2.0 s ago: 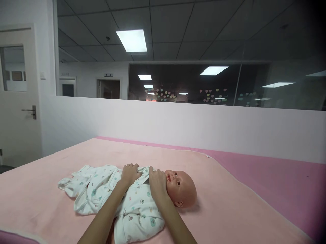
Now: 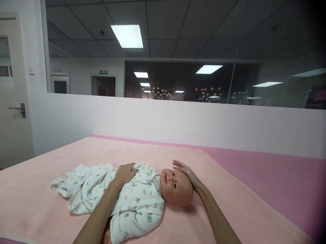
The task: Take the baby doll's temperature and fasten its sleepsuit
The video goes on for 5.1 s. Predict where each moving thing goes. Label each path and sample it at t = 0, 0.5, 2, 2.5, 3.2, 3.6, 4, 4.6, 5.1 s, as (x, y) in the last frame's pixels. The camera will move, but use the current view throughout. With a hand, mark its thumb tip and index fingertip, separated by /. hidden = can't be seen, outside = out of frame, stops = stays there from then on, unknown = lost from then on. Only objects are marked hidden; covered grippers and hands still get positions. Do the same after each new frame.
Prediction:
right hand: (177, 167)/(173, 160) (176, 168)/(171, 171) (177, 165)/(172, 168) (177, 165)/(171, 169) (177, 165)/(171, 170) (176, 166)/(172, 165) (177, 165)/(172, 170) (177, 166)/(172, 164) (177, 166)/(172, 167)

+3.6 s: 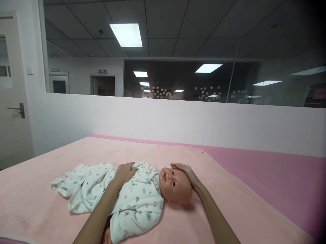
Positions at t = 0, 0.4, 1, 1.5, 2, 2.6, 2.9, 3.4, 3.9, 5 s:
left hand: (136, 168)/(136, 165) (136, 168)/(136, 165) (136, 168)/(136, 165) (136, 168)/(136, 165) (136, 168)/(135, 166) (146, 168)/(148, 166) (149, 171)/(150, 173) (143, 162)/(146, 163) (144, 162)/(147, 167) (136, 165)/(138, 162)
right hand: (176, 165)/(171, 164) (176, 164)/(171, 169) (176, 165)/(172, 163) (176, 165)/(172, 167) (176, 164)/(172, 169) (177, 163)/(172, 166) (177, 163)/(174, 164) (147, 170)/(145, 170) (167, 163)/(165, 168) (162, 167)/(164, 164)

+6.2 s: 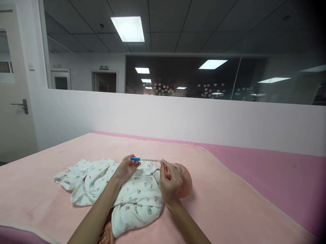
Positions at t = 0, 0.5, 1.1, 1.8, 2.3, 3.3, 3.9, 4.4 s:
left hand: (130, 158)/(132, 156) (131, 157)/(133, 156) (131, 158)/(133, 157) (145, 161)/(148, 158) (152, 177)/(154, 170) (149, 170)/(153, 171) (149, 173)/(153, 174) (148, 173)/(150, 174)
right hand: (163, 165)/(162, 161) (162, 166)/(162, 162) (162, 165)/(162, 162) (206, 217)/(207, 213) unknown

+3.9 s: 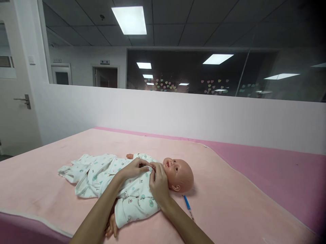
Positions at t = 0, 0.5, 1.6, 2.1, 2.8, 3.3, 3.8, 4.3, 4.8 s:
left hand: (151, 169)/(155, 169) (150, 168)/(152, 169) (143, 167)/(147, 160) (135, 175)/(139, 168) (136, 173)/(137, 172) (137, 172)/(137, 173) (137, 173)/(138, 172) stops
right hand: (153, 169)/(149, 167) (154, 169)/(149, 166) (152, 171)/(148, 167) (146, 171)/(143, 168) stops

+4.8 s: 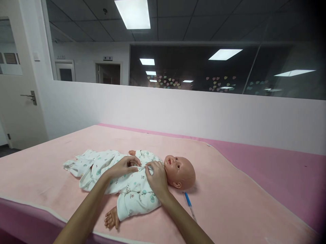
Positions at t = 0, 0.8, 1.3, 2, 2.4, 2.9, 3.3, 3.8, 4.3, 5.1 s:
left hand: (141, 168)/(141, 167) (140, 169)/(144, 163) (141, 168)/(143, 166) (141, 171)/(140, 169) (130, 173)/(132, 167) (125, 175)/(130, 168) (126, 172)/(129, 170) stops
right hand: (148, 166)/(145, 167) (146, 167)/(145, 167) (145, 166)/(146, 170) (145, 168)/(145, 167) (146, 169)/(144, 167) (129, 167)/(131, 167) (131, 167)/(132, 169) stops

